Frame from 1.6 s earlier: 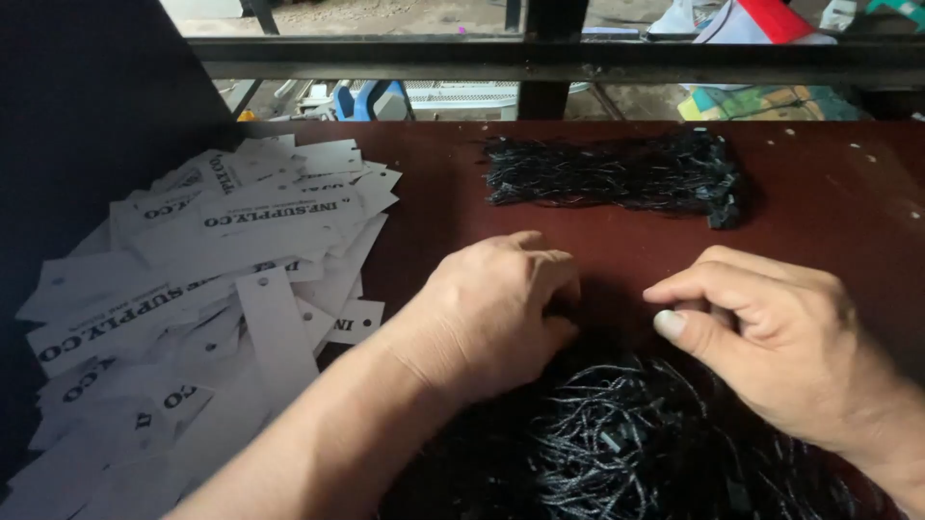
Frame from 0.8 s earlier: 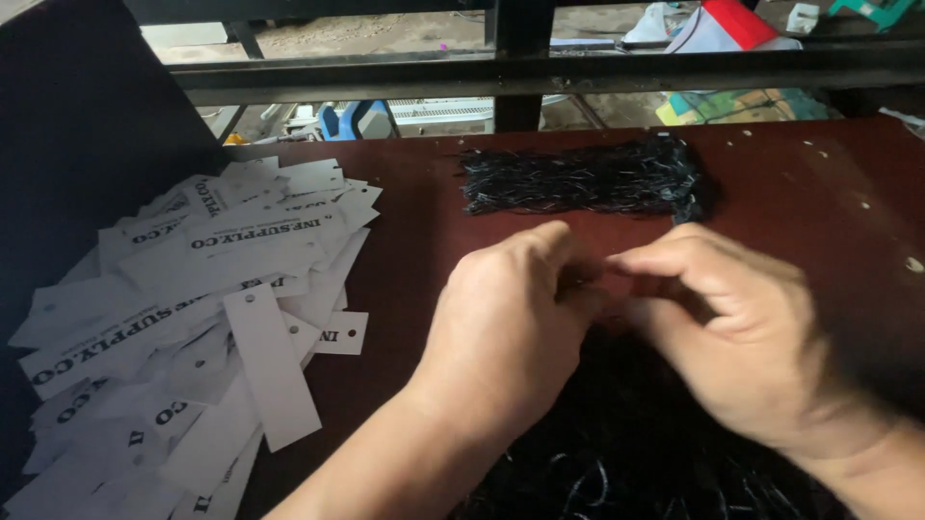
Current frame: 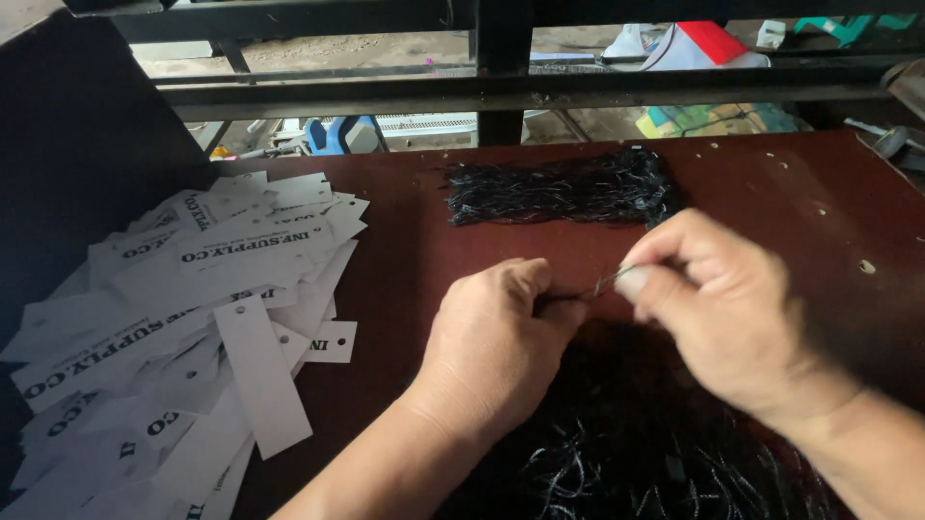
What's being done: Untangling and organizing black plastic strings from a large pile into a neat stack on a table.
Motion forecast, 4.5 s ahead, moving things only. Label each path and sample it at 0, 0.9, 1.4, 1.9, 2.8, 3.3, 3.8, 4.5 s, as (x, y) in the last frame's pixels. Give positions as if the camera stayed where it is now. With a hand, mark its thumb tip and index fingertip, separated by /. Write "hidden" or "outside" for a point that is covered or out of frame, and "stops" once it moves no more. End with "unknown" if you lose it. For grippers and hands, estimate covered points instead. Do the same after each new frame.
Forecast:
tangled pile of black strings: (629, 441) (620, 448) (609, 442) (606, 441) (590, 434) stops
black plastic string: (596, 287) (618, 289) (611, 274) (617, 259) (627, 237) (566, 185) (564, 183) hidden
left hand: (577, 306)/(554, 327) (587, 302)/(556, 334) (570, 262)/(509, 296) (468, 325)/(463, 336) (551, 241)/(547, 265) (448, 191)/(446, 195) (440, 188)/(452, 189) (516, 292)/(502, 299)
right hand: (628, 277)/(626, 277) (642, 285)/(645, 284) (647, 286)/(619, 272) (691, 285)/(669, 276) (726, 229)/(725, 227) (691, 186)/(680, 186) (691, 177)/(680, 166) (638, 299)/(636, 301)

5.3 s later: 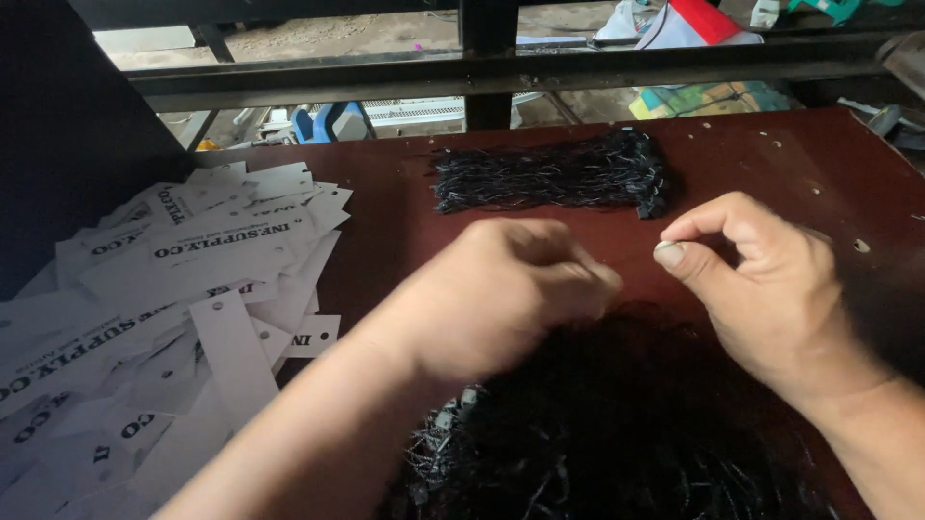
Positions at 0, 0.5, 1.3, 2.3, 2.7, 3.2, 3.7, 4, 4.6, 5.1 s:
tangled pile of black strings: (585, 426) (592, 430) (586, 421) (609, 431) (606, 426) (611, 428) (618, 441) (615, 434) (576, 423) (576, 423)
black plastic string: (636, 272) (652, 277) (569, 193) hidden hidden hidden hidden hidden hidden hidden
black plastic string: hidden hidden hidden hidden hidden hidden (614, 286) (605, 299) (618, 245) (579, 222)
left hand: (618, 289)/(602, 301) (570, 355)/(548, 371) (451, 191)/(433, 205) (535, 300)/(518, 320) (480, 311)/(497, 316) (514, 283)/(490, 294) (597, 276)/(591, 275) (571, 312)/(548, 332) (552, 274)/(556, 312) (445, 225)/(449, 245)
right hand: (666, 248)/(672, 243) (730, 201)/(730, 198) (688, 191)/(687, 188) (611, 319)/(618, 329) (613, 307)/(605, 302) (612, 307)/(607, 301) (602, 322)/(601, 300) (644, 275)/(645, 281) (710, 240)/(695, 230) (710, 215)/(711, 210)

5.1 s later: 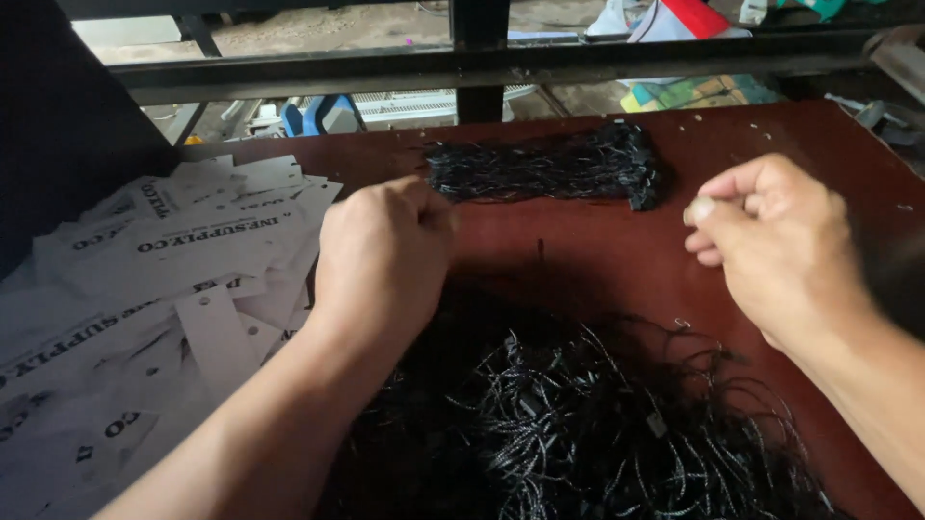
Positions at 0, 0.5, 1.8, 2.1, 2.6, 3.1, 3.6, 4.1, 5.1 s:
tangled pile of black strings: (564, 419) (564, 419) (564, 419) (583, 432) (603, 423) (610, 432) (559, 419) (559, 419) (573, 409)
black plastic string: (571, 215) (545, 151) hidden hidden hidden hidden hidden hidden hidden
black plastic string: hidden hidden hidden hidden hidden (621, 276) (625, 219) (598, 243) (590, 238)
left hand: (435, 218)/(439, 239) (427, 151)/(434, 155) (506, 282)/(490, 298) (515, 303)/(493, 305) (512, 247)/(506, 262) (625, 298)/(606, 312) (555, 252)/(538, 272) (480, 286)/(495, 318) (453, 277)/(436, 292)
right hand: (701, 208)/(702, 203) (657, 141)/(654, 136) (607, 298)/(588, 296) (607, 314)/(583, 306) (627, 274)/(608, 251) (643, 251)/(638, 259) (722, 195)/(719, 205) (738, 194)/(737, 204) (723, 210)/(720, 205)

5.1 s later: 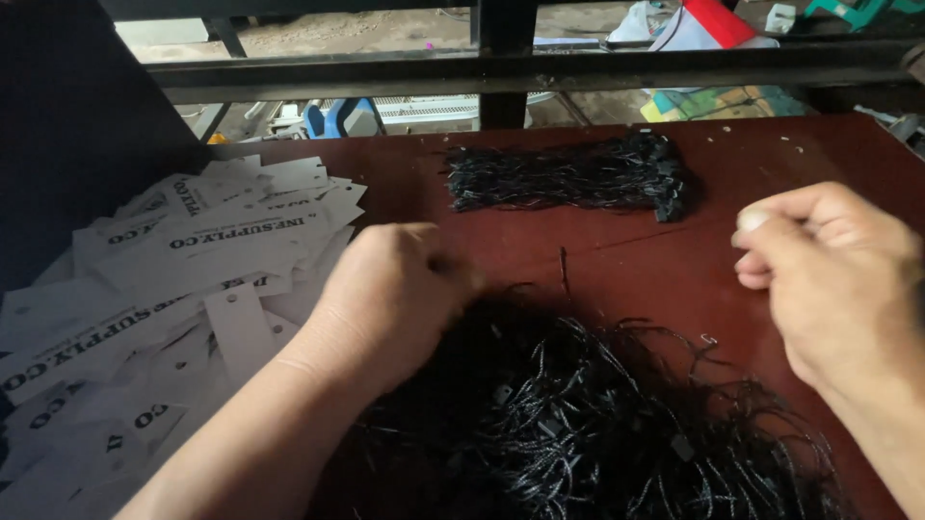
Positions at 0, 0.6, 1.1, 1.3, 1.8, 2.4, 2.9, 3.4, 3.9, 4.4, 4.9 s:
tangled pile of black strings: (593, 419) (628, 442) (597, 426) (597, 426) (597, 426) (597, 426) (590, 427) (613, 440) (614, 439) (626, 434) (620, 440)
black plastic string: (614, 246) (673, 259) (589, 195) (577, 176) hidden hidden hidden hidden hidden hidden hidden
left hand: (475, 280)/(457, 295) (652, 284)/(626, 312) (455, 203)/(454, 217) (454, 182)/(453, 191) (428, 186)/(421, 185) (444, 264)/(438, 271) (453, 323)/(462, 324) (535, 291)/(543, 292) (538, 260)/(532, 280) (566, 298)/(563, 321) (604, 297)/(590, 353)
right hand: (753, 221)/(750, 216) (711, 232)/(708, 226) (721, 181)/(713, 186) (701, 165)/(687, 169) (710, 187)/(694, 174) (617, 309)/(613, 302) (619, 305)/(615, 304) (625, 287)/(612, 263) (620, 318)/(612, 314) (638, 277)/(634, 259) (607, 319)/(617, 309)

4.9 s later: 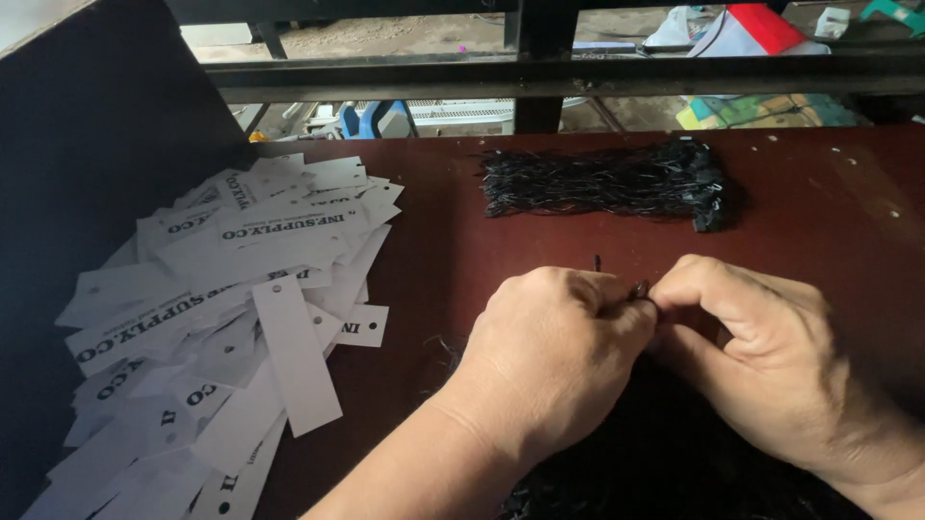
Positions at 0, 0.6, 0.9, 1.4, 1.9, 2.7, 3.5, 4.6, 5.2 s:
tangled pile of black strings: (650, 451) (650, 435) (671, 459) (638, 438) stops
black plastic string: (642, 293) (629, 283) (658, 298) (667, 226) (623, 218) (611, 197) hidden hidden hidden
black plastic string: hidden hidden hidden hidden hidden hidden hidden (687, 269) (705, 244)
left hand: (642, 306)/(625, 360) (533, 289)/(538, 321) (654, 314)/(625, 284) (547, 261)/(533, 293) (481, 233)/(505, 233) (493, 207)/(495, 205) (560, 311)/(550, 290) (701, 317)/(663, 359) (673, 269)/(637, 284)
right hand: (642, 328)/(653, 319) (689, 265)/(690, 263) (680, 297)/(675, 288) (834, 190)/(830, 190) (765, 220)/(758, 225) (739, 192)/(725, 194) (621, 348)/(598, 309) (719, 219)/(712, 201) (760, 209)/(769, 196)

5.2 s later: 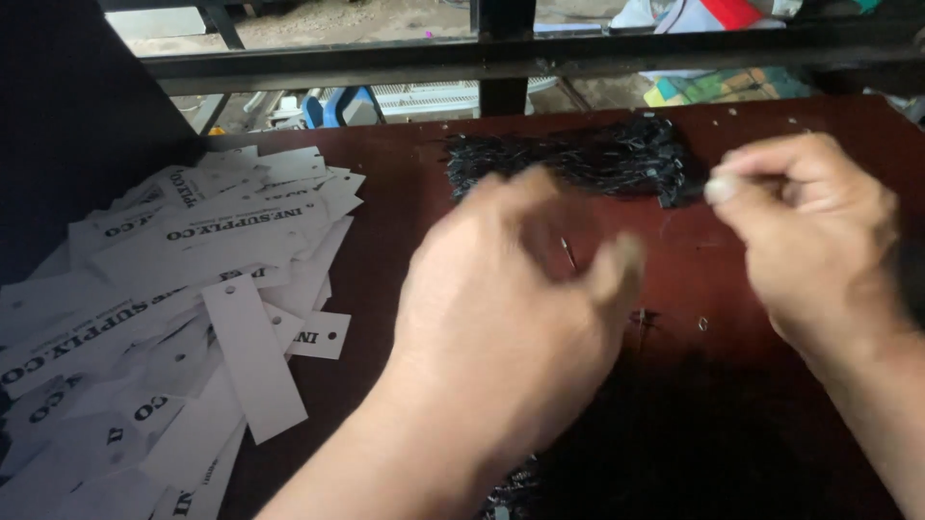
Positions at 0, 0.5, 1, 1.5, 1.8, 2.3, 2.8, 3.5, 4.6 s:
tangled pile of black strings: (650, 441) (650, 441) (650, 441) (650, 441) (618, 419) (618, 417) (602, 429) (623, 438) (597, 420)
black plastic string: (668, 220) (632, 195) (577, 161) hidden hidden hidden hidden hidden hidden
black plastic string: hidden hidden hidden hidden hidden hidden (599, 268) (617, 274) (582, 180)
left hand: (630, 246)/(596, 263) (528, 229)/(540, 248) (464, 175)/(476, 180) (424, 177)/(431, 153) (566, 305)/(538, 321) (494, 314)/(507, 310) (591, 284)/(575, 240) (604, 307)/(632, 291) (457, 189)/(460, 194)
right hand: (719, 182)/(727, 168) (728, 163)/(741, 156) (690, 155)/(685, 148) (719, 163)/(722, 141) (708, 183)/(707, 158) (718, 173)/(715, 154) (595, 294)/(605, 272) (634, 248)/(639, 241) (704, 164)/(714, 158)

